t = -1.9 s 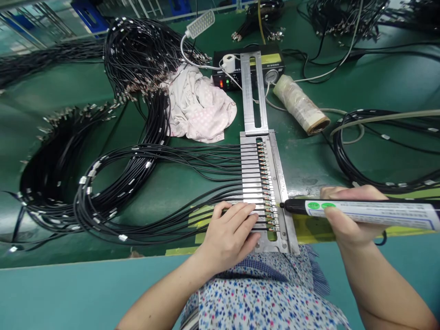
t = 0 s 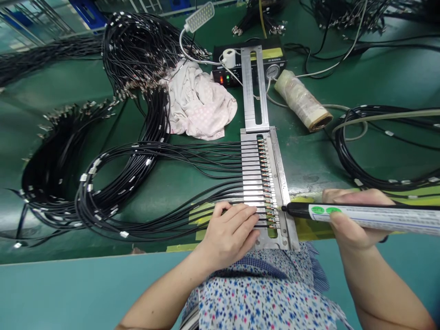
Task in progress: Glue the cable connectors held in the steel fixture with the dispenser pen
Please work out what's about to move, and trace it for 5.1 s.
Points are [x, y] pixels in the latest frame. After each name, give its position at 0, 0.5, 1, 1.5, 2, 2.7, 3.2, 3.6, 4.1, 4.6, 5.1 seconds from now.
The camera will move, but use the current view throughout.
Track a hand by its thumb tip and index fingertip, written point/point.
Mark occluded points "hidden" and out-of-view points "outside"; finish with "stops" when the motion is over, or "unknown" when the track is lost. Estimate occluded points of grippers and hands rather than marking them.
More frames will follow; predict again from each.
black dispenser pen with white label: [360, 215] [360, 216] [378, 218] [368, 222] [367, 223] [367, 223] [364, 220] [374, 222] [366, 224] stops
left hand: [258, 229]/[262, 218] [257, 228]/[262, 218] [257, 234]/[263, 224] [259, 246]/[261, 229] [258, 244]/[261, 229] [258, 244]/[262, 229] [258, 244]/[261, 229] [258, 245]/[261, 230] [261, 250]/[263, 234] stops
right hand: [325, 211]/[341, 200] [327, 212]/[341, 202] [354, 213]/[364, 205] [333, 216]/[344, 205] [332, 218]/[346, 208] [333, 219]/[346, 209] [332, 216]/[344, 205] [352, 217]/[359, 207] [335, 221]/[345, 210] stops

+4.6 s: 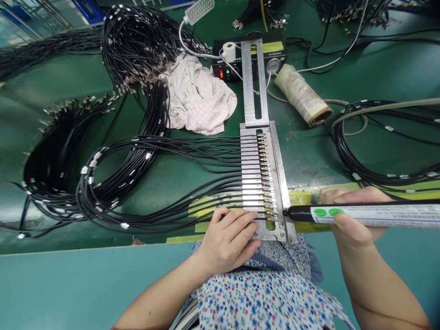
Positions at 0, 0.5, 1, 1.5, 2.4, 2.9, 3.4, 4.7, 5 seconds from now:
black dispenser pen with white label: [362, 214] [361, 214] [361, 213] [372, 216] [369, 217] [370, 218] [419, 205] hidden [422, 102]
tape-wrapped cardboard tube: [303, 95] [303, 95] [303, 95] [303, 95] [303, 95] [303, 95] [303, 95] [357, 14] outside
left hand: [258, 239]/[261, 226] [258, 239]/[261, 226] [258, 239]/[261, 225] [258, 242]/[262, 229] [258, 243]/[262, 230] [258, 243]/[262, 230] [258, 243]/[264, 231] [334, 46]/[368, 4] [310, 25]/[340, 14]
right hand: [331, 214]/[340, 203] [330, 214]/[339, 202] [329, 212]/[339, 200] [348, 218]/[351, 205] [331, 216]/[338, 207] [331, 219]/[344, 224] [389, 196]/[384, 186] unknown

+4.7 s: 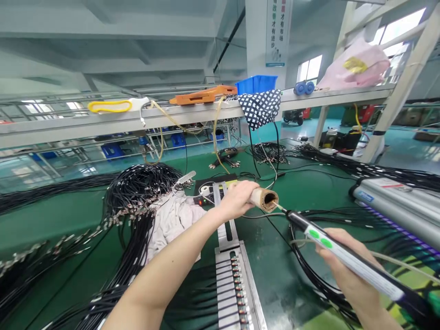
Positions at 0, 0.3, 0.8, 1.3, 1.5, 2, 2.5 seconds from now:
black dispenser pen with white label: hidden [292, 254] [257, 222] [248, 228] stops
tape-wrapped cardboard tube: [256, 195] [239, 192] [237, 188] [235, 194] stops
slotted steel fixture lid: [225, 220] [225, 220] [225, 220] [225, 220] [222, 214] [215, 205] outside
left hand: [255, 202]/[260, 189] [239, 196]/[250, 192] [241, 194]/[245, 194] [239, 202]/[247, 197] [221, 201]/[220, 195] [220, 197]/[220, 192] outside

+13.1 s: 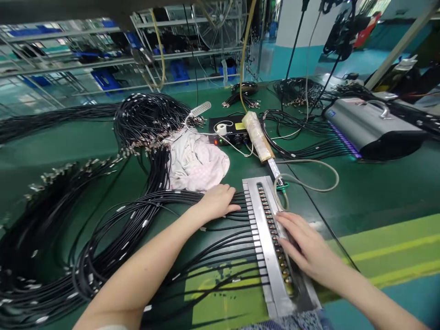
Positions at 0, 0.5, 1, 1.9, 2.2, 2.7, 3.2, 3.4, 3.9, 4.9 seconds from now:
slotted steel fixture lid: [275, 237] [273, 233] [263, 198] [249, 152] [244, 150] stops
looped bundle of black cables with connectors: [158, 249] [158, 249] [158, 249] [158, 249] [158, 249] [156, 253] [159, 260] [159, 262] [163, 264] [167, 267]
left hand: [240, 206]/[234, 195] [236, 207]/[235, 197] [234, 208]/[234, 199] [232, 211]/[232, 202] [232, 209]/[231, 200] [234, 217]/[233, 203] [245, 210]/[231, 206] [247, 211]/[230, 207] [225, 198]/[215, 205] [243, 243]/[240, 235]
right hand: [285, 240]/[276, 221] [287, 308]/[281, 272] unknown

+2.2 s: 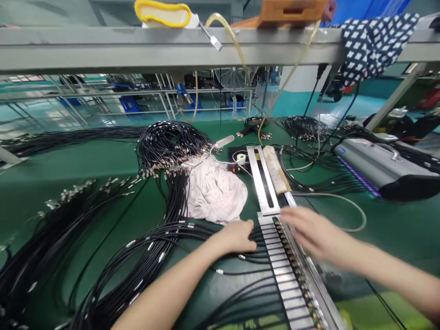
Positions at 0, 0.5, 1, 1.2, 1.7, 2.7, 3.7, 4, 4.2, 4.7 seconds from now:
looped bundle of black cables with connectors: [168, 280] [174, 301] [177, 311] [178, 314] [182, 317] [185, 322] [168, 326] outside outside outside
left hand: [255, 246]/[252, 234] [260, 258]/[257, 239] [273, 249]/[255, 243] [276, 252]/[254, 244] [255, 235]/[244, 243] [273, 293]/[267, 281] outside outside outside outside
right hand: [292, 227]/[275, 214] outside/[309, 283] outside/[310, 279] unknown

